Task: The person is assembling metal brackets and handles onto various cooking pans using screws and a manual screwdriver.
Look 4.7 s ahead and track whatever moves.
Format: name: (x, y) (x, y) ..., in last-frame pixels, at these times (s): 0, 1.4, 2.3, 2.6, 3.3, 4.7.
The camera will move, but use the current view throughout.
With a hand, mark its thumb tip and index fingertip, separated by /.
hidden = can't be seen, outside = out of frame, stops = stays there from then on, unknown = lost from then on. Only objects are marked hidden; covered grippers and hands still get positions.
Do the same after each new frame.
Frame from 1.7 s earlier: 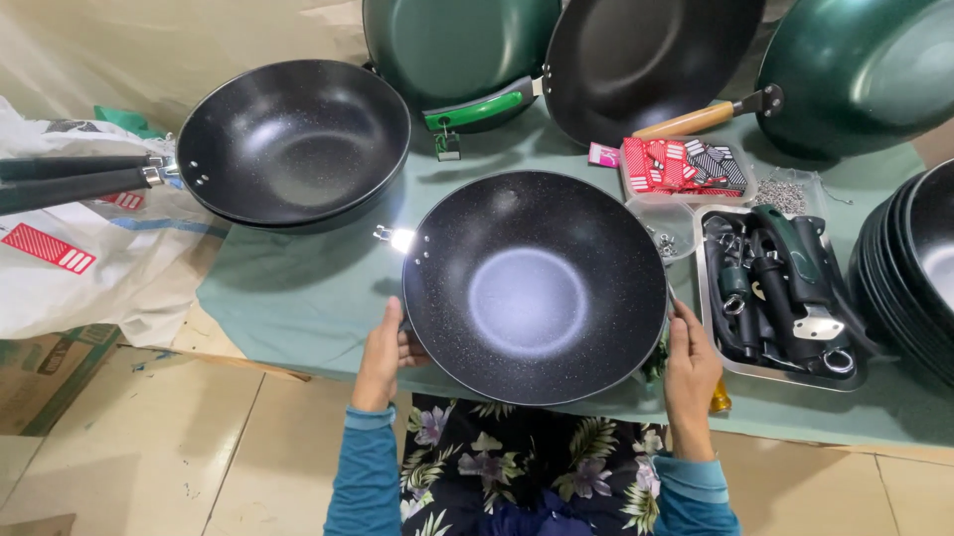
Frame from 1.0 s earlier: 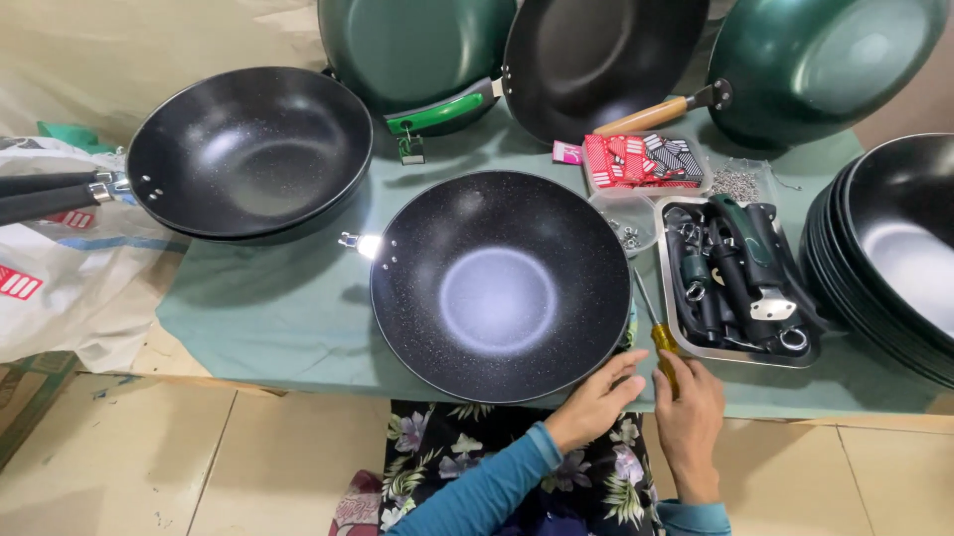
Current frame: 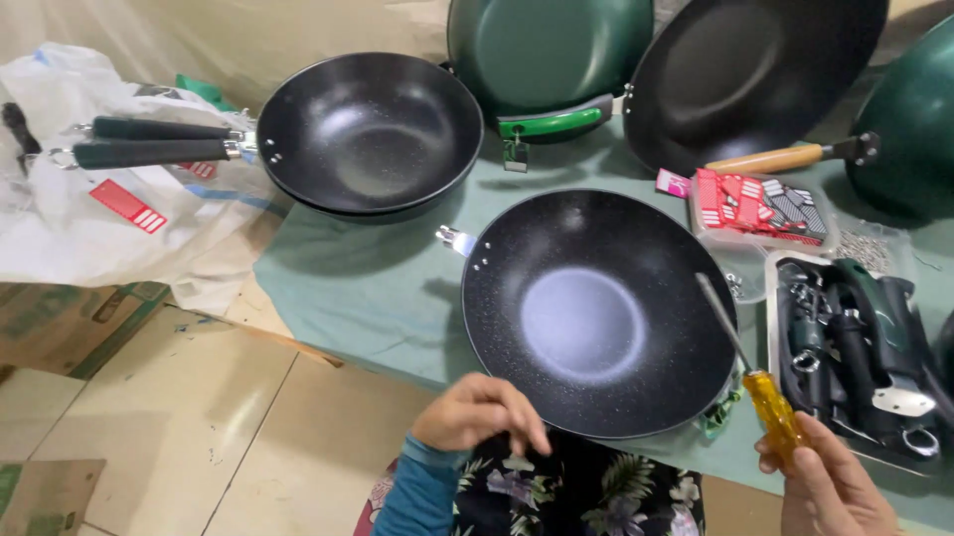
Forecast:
yellow-handled screwdriver: (762, 390) (565, 256) (559, 255) stops
black speckled wok with bare metal bracket: (599, 313) (612, 328) (611, 331) (612, 331) (604, 324) (601, 322)
left hand: (513, 417)/(521, 428) (475, 271)/(480, 258) (464, 271)/(477, 262) (462, 266)/(479, 256) (455, 258)/(474, 239) (456, 253)/(474, 242)
right hand: (799, 454)/(804, 415) (617, 267)/(606, 257) (611, 265)/(598, 258) (609, 265)/(597, 258) (604, 271)/(593, 248) (611, 277)/(609, 239)

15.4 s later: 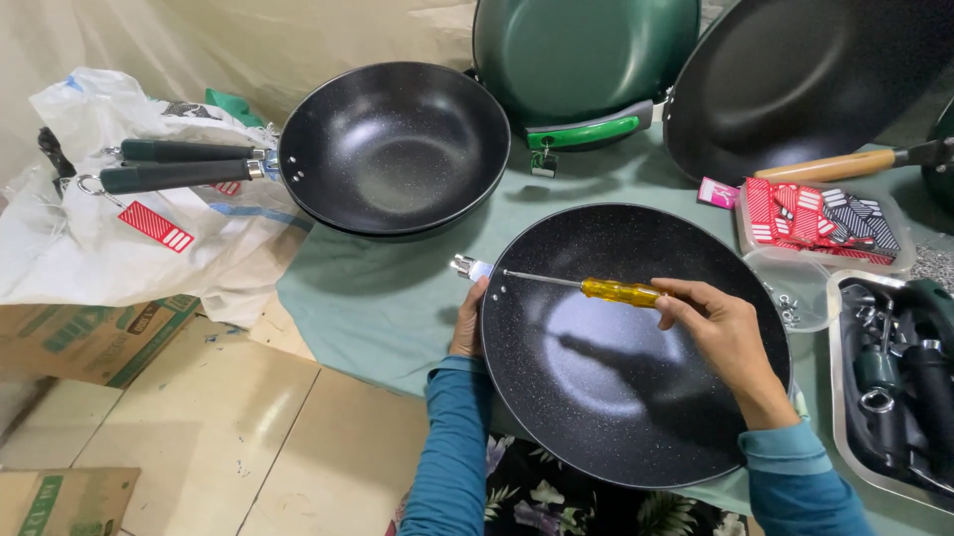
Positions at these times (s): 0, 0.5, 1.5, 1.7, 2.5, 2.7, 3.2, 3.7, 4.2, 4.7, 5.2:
right hand: (662, 300)/(657, 281) (661, 309)/(658, 283) (659, 307)/(654, 286) (660, 300)/(651, 288) (645, 309)/(646, 287) (651, 312)/(650, 287) (649, 313)/(650, 284) (654, 304)/(647, 289) stops

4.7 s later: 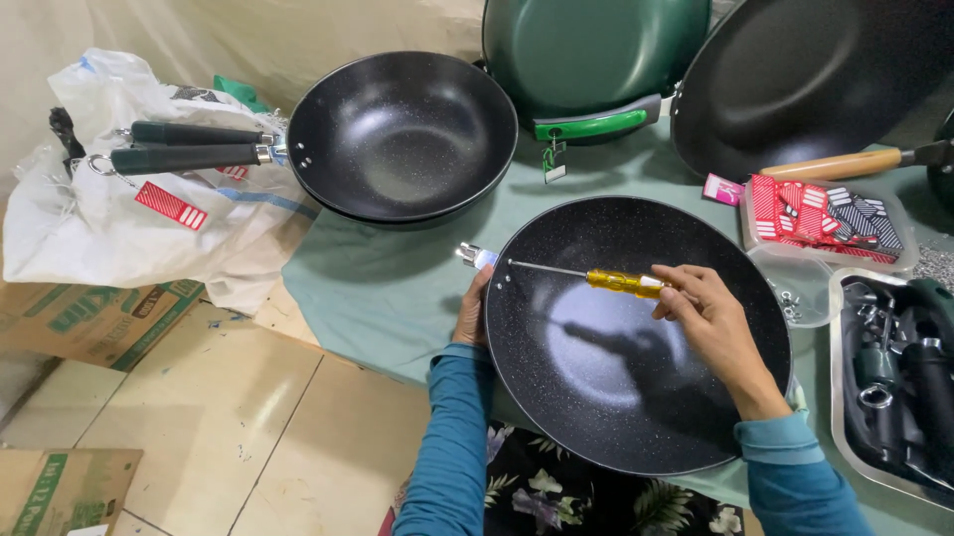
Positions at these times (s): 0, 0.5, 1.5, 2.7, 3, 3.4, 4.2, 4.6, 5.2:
left hand: (491, 268)/(516, 268) (491, 269)/(516, 268) (491, 267)/(517, 268) (500, 286)/(517, 280) stops
right hand: (665, 290)/(655, 270) (665, 292)/(660, 279) (665, 294)/(662, 271) (665, 295)/(665, 277) (663, 299)/(660, 280) (662, 308)/(661, 272) (664, 297)/(657, 291) stops

